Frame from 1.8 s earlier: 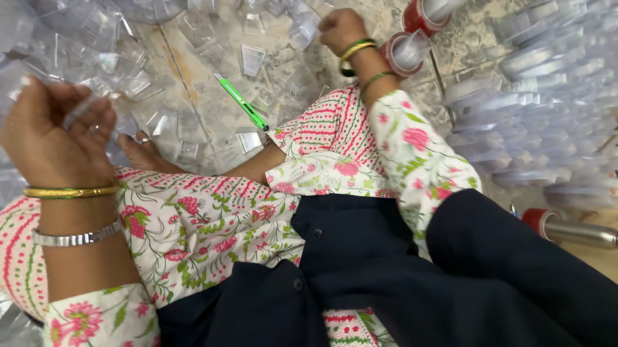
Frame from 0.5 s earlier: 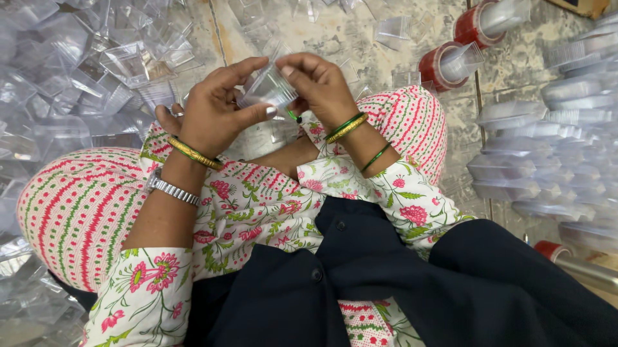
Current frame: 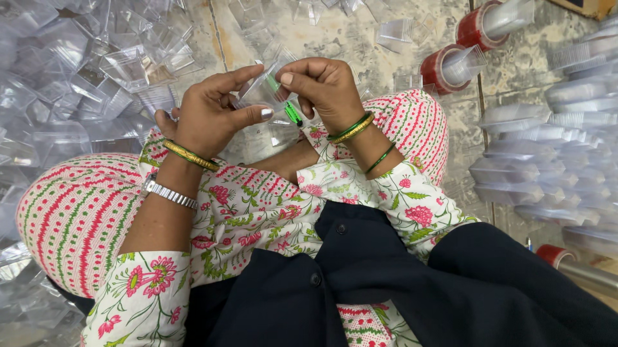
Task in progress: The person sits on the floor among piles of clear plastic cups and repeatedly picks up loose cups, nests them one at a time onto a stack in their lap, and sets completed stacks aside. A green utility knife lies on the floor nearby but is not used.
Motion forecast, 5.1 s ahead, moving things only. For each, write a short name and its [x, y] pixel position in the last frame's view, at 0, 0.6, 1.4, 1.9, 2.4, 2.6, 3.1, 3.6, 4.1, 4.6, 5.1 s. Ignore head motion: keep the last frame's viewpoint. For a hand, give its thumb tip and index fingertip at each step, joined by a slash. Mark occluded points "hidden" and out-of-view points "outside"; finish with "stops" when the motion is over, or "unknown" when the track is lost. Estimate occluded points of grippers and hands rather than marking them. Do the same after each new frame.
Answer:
stack of clear plastic cups: [241, 96] [189, 66] [211, 95] [201, 79] [190, 61] [186, 64] [182, 71] [187, 76] [186, 77] [193, 83] [200, 90]
clear plastic cup: [266, 85] [187, 42] hidden hidden hidden hidden hidden hidden hidden hidden hidden
clear plastic cup: hidden outside [243, 50] [275, 51] [199, 38] [172, 35] hidden hidden hidden hidden hidden
clear plastic cup: hidden hidden hidden hidden hidden hidden hidden hidden hidden [270, 15] [290, 47]
left hand: [268, 117]/[259, 70] [210, 35]/[180, 15] [238, 82]/[219, 83] [249, 100]/[217, 79] [212, 44]/[189, 17] [187, 29]/[167, 4] [154, 30]/[161, 27] [161, 32]/[168, 36] [160, 33]/[171, 32] [184, 34]/[187, 38] [187, 48]/[190, 55]
right hand: [287, 77]/[280, 78] outside [260, 51]/[256, 44] [285, 45]/[282, 40] [239, 8]/outside [253, 36]/[244, 13] [284, 24]/[283, 14] [267, 29]/outside [287, 19]/outside [276, 5]/outside [283, 21]/outside

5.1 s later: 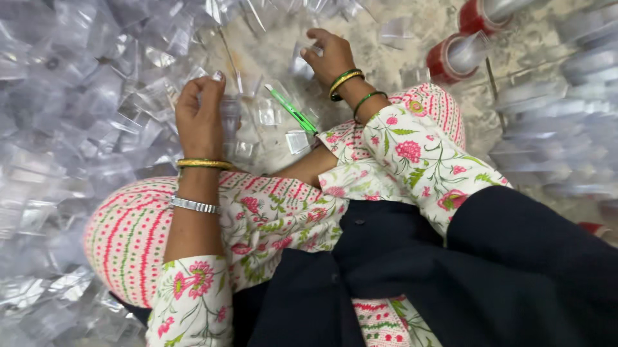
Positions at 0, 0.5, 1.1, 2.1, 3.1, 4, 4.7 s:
stack of clear plastic cups: [229, 116] [237, 111] [241, 107] [256, 108] stops
clear plastic cup: [303, 66] [296, 56] [301, 59] [277, 89] [284, 67] [290, 58] [293, 56]
left hand: [216, 81]/[218, 86] [232, 81]/[229, 85] [249, 90]/[238, 82] [284, 113]/[272, 70] [275, 105]/[265, 81] [271, 99]/[265, 81] [267, 99]/[264, 85]
right hand: [295, 44]/[299, 24] [289, 70]/[296, 46] [295, 56]/[299, 44] [302, 85]/[293, 81] [314, 70]/[307, 64] [326, 58]/[317, 51] [326, 58]/[320, 50]

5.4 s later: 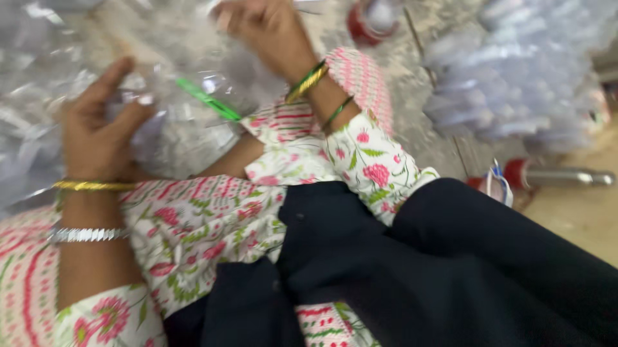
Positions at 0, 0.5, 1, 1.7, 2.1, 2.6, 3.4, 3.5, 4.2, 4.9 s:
stack of clear plastic cups: [140, 125] [133, 126] [143, 129] [153, 114] [153, 113] [139, 119] [139, 121] [138, 121] [135, 119] [114, 113]
clear plastic cup: [241, 63] [302, 37] [347, 17] [138, 50] [144, 45] [143, 38] [144, 37] [143, 39] [155, 22] [188, 14]
clear plastic cup: hidden hidden hidden hidden hidden [96, 45] [99, 40] [99, 40] [79, 45] [42, 39]
clear plastic cup: hidden hidden hidden hidden hidden hidden hidden hidden [148, 51] [126, 47]
left hand: [146, 107]/[130, 71] [134, 96]/[133, 82] [146, 98]/[143, 95] [174, 101]/[159, 86] [171, 100]/[161, 88] [107, 76]/[130, 60] [109, 81]/[133, 67] [110, 80]/[133, 65] [103, 81]/[123, 64] [69, 76]/[90, 73]

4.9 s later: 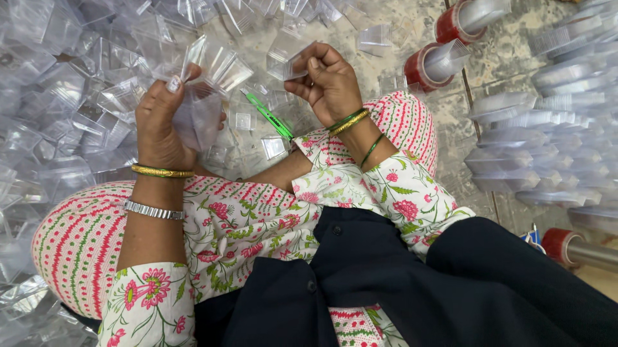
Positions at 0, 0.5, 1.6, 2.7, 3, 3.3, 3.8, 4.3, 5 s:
stack of clear plastic cups: [198, 119] [198, 119] [217, 130] [183, 119] [198, 120] [211, 122] [208, 117] [216, 122] [200, 120]
clear plastic cup: [287, 54] [277, 88] [264, 115] hidden hidden [449, 56] [446, 59] [446, 59] hidden
clear plastic cup: [164, 53] [168, 58] [194, 67] [161, 57] hidden hidden hidden hidden hidden
clear plastic cup: [222, 67] [224, 67] [246, 84] [226, 68] [213, 83] [195, 61] [217, 75] [238, 82] [384, 68]
left hand: [175, 84]/[189, 84] [174, 83]/[191, 71] [201, 96]/[220, 84] [159, 97]/[172, 86] [178, 91]/[189, 81] [202, 90]/[212, 82] [226, 101]/[219, 90] [238, 114]/[224, 100] [225, 116]/[212, 100]
right hand: [311, 58]/[306, 53] [293, 80]/[277, 58] [267, 86]/[255, 93] unknown

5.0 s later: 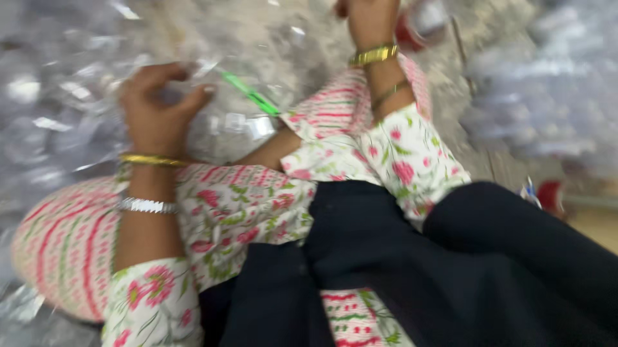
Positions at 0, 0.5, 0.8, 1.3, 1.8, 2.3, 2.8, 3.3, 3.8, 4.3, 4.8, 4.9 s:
stack of clear plastic cups: [179, 101] [198, 110] [201, 115] [206, 124] [166, 101] [159, 96] [162, 95] [170, 94] [199, 102] [193, 99] [188, 91] [188, 92]
clear plastic cup: [370, 23] [444, 10] [438, 10] [440, 6] [440, 6] hidden hidden hidden hidden hidden hidden hidden
left hand: [205, 94]/[189, 77] [208, 84]/[205, 78] [198, 77]/[212, 78] [209, 87]/[225, 90] [124, 52]/[150, 65] [107, 48]/[138, 61] [110, 50]/[142, 66] [139, 52]/[146, 59] [196, 77]/[186, 77] [207, 75]/[193, 61] [203, 73]/[177, 49] [203, 72]/[176, 51]

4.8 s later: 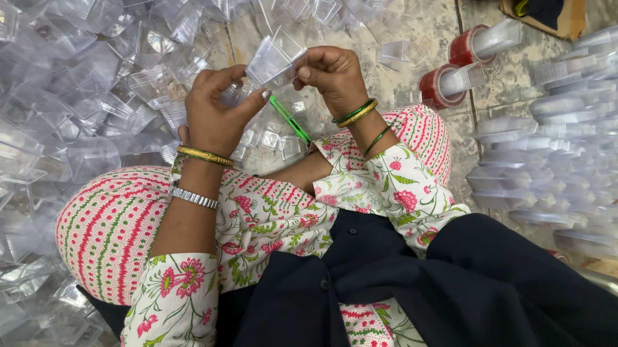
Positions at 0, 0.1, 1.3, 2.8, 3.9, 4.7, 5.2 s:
stack of clear plastic cups: [243, 108] [243, 108] [247, 114] [247, 130] [218, 109] [230, 117] [246, 135]
clear plastic cup: [275, 59] [272, 60] [282, 58] [340, 85] hidden hidden hidden
clear plastic cup: hidden hidden hidden hidden [241, 118] [269, 64] [256, 112]
left hand: [262, 96]/[244, 71] [262, 95]/[243, 73] [260, 92]/[249, 87] [263, 107]/[258, 101] [207, 65]/[200, 64] [214, 70]/[225, 83] [245, 79]/[252, 67]
right hand: [300, 72]/[297, 66] [299, 73]/[295, 67] [315, 57]/[311, 54] [367, 57]/[364, 52] [248, 108]/[241, 97] [293, 65]/[288, 58] [273, 102]/[266, 98]

